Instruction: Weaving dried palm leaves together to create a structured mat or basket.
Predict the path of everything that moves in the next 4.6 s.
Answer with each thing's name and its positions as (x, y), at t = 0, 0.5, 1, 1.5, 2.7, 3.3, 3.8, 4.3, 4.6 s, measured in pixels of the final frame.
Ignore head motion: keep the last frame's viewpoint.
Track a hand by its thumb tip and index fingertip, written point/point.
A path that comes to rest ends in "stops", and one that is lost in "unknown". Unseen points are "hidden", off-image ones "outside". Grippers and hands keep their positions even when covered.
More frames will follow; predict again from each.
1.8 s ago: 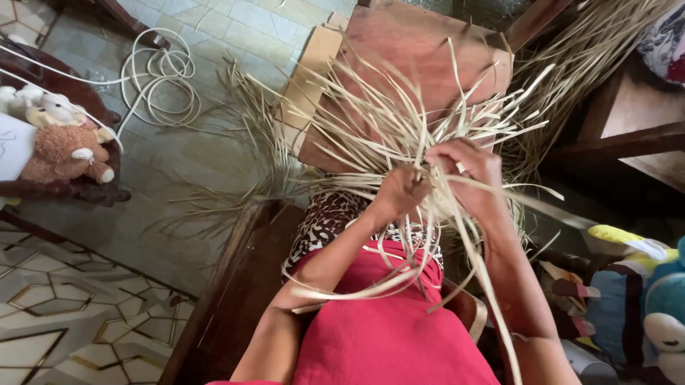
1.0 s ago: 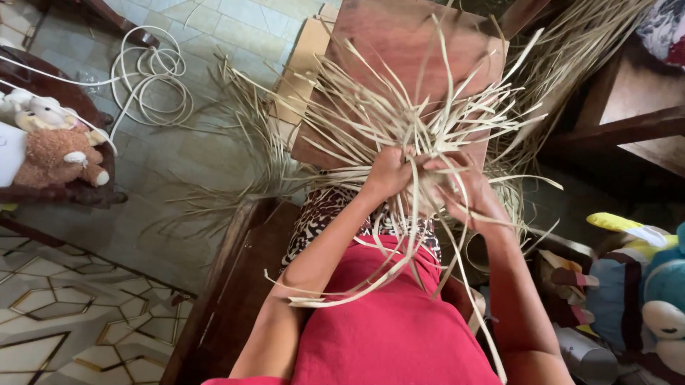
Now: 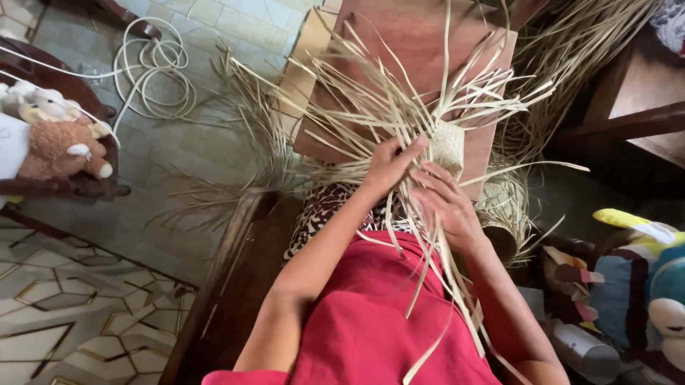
partly woven palm leaf basket: (433, 150) (424, 118) (450, 86) (445, 154) (432, 149) (436, 147) (425, 147) stops
left hand: (422, 143)/(418, 151) (409, 91)/(395, 119) (430, 75)/(433, 67) (440, 162)/(425, 178) (424, 161)/(423, 157) (414, 137)/(409, 156) (388, 159)/(381, 149) (397, 168)/(396, 173) (400, 173)/(401, 172)
right hand: (415, 198)/(410, 190) (468, 235)/(448, 227) (451, 165)/(448, 153) (437, 222)/(434, 222) (431, 160)/(427, 153) (415, 213)/(412, 209) (425, 171)/(433, 168) (434, 170)/(438, 174) (439, 176)/(425, 142)

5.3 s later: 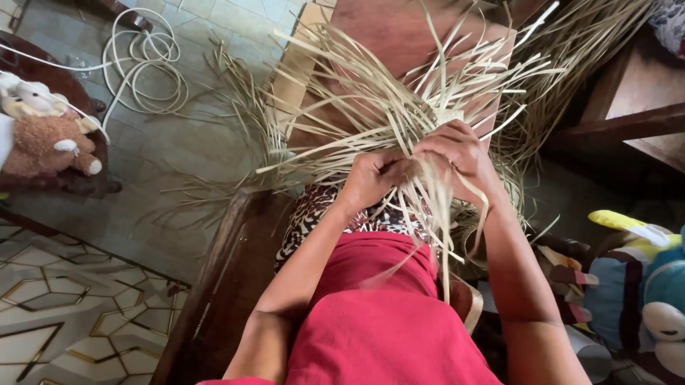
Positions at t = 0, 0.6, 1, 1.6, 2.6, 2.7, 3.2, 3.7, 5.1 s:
left hand: (406, 164)/(408, 161) (401, 166)/(404, 157) (403, 169)/(411, 162) (408, 168)/(411, 163) (412, 161)/(419, 163) (410, 159)/(412, 155) (416, 168)/(418, 175) (413, 152)/(412, 162) (429, 138)/(424, 140)
right hand: (421, 152)/(414, 149) (407, 156)/(414, 154) (404, 154)/(412, 157) (417, 151)/(408, 152) (413, 156)/(418, 147) (416, 157)/(422, 154) (427, 155)/(422, 156) (417, 173)/(419, 171) (411, 179)/(415, 176)

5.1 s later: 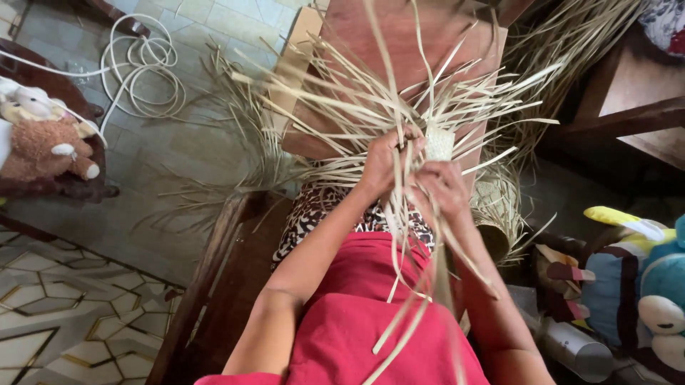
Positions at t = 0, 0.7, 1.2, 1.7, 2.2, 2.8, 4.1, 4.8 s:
partly woven palm leaf basket: (426, 150) (427, 159) (429, 149) (423, 141) (420, 148) (427, 148) (424, 155) (426, 163)
left hand: (425, 143)/(420, 145) (409, 164)/(398, 172) (408, 157)/(408, 170) (424, 146)/(402, 161) (421, 156)/(414, 156) (390, 120)/(393, 130) (398, 176)/(398, 176) (404, 171)/(410, 171)
right hand: (408, 184)/(411, 181) (428, 195)/(409, 192) (410, 197)/(408, 192) (465, 178)/(466, 187) (424, 148)/(428, 145) (407, 169)/(411, 160) (440, 175)/(437, 150) (429, 154)/(423, 153)

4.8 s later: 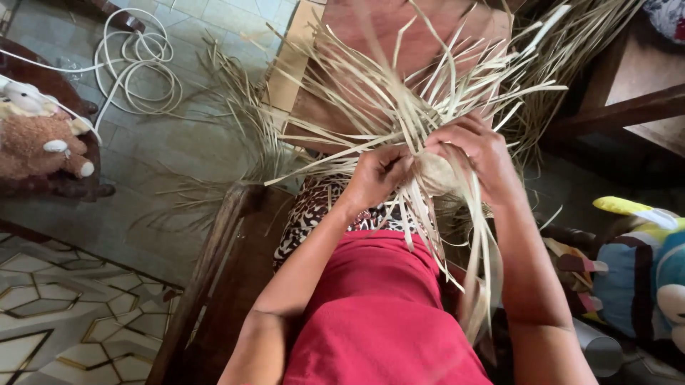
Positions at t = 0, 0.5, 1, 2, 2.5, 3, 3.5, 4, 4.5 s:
partly woven palm leaf basket: (430, 155) (430, 153) (430, 154) (427, 158) (426, 159) (428, 131) (427, 151) stops
left hand: (407, 164)/(414, 163) (405, 161)/(408, 155) (402, 157)/(412, 161) (408, 167)/(416, 171) (416, 170)/(422, 171) (412, 144)/(423, 132) (426, 176)/(426, 163) (415, 165)/(424, 159) (418, 171)/(420, 166)
right hand: (434, 145)/(427, 145) (415, 151)/(422, 159) (419, 153)/(424, 162) (414, 158)/(419, 151) (427, 154)/(419, 154) (438, 134)/(433, 132) (428, 156)/(426, 155) (423, 160)/(426, 152) (433, 148)/(423, 151)

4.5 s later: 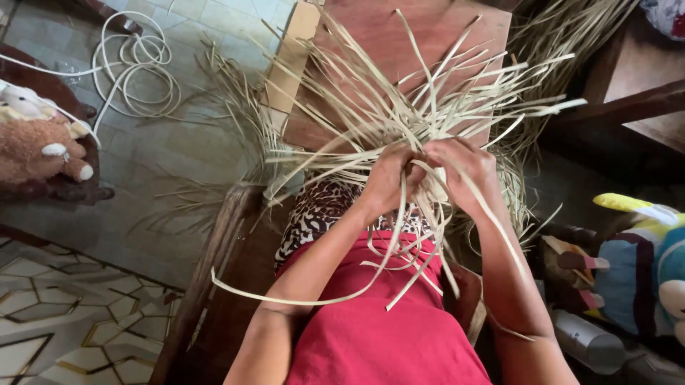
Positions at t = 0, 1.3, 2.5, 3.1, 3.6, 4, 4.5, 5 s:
left hand: (417, 171)/(419, 166) (345, 85)/(375, 121) (417, 156)/(403, 172) (371, 201)/(369, 206) (384, 169)/(382, 177) (402, 177)/(407, 180) (403, 181)/(409, 179) (397, 171)/(403, 167)
right hand: (433, 148)/(423, 152) (417, 193)/(423, 189) (421, 159)/(416, 155) (423, 168)/(423, 150) (433, 180)/(431, 160) (435, 172)/(416, 160) (413, 168)/(411, 161) (408, 163)/(416, 160)

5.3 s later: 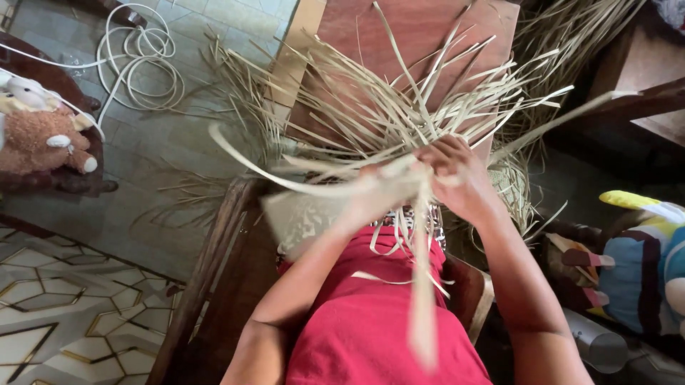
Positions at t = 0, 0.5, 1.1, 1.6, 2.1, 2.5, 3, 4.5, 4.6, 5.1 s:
partly woven palm leaf basket: (428, 167) (432, 172) (427, 171) (423, 169) (423, 171) (422, 170) (419, 164) (426, 125) (431, 111) (435, 80)
left hand: (414, 181)/(415, 175) (414, 181)/(421, 177) (417, 178)/(414, 182) (406, 165)/(407, 175) (413, 172)/(409, 181) (413, 172)/(417, 171) (402, 163)/(411, 168) (437, 98)/(419, 113) (433, 76)/(417, 92) (419, 74)/(413, 81)
right hand: (414, 165)/(416, 162) (424, 170)/(412, 163) (437, 159)/(416, 156) (424, 166)/(421, 170) (424, 161)/(421, 150) (425, 154)/(421, 156) (426, 153)/(432, 150) (391, 245)/(367, 217) (383, 222)/(375, 220) (464, 109)/(473, 104)

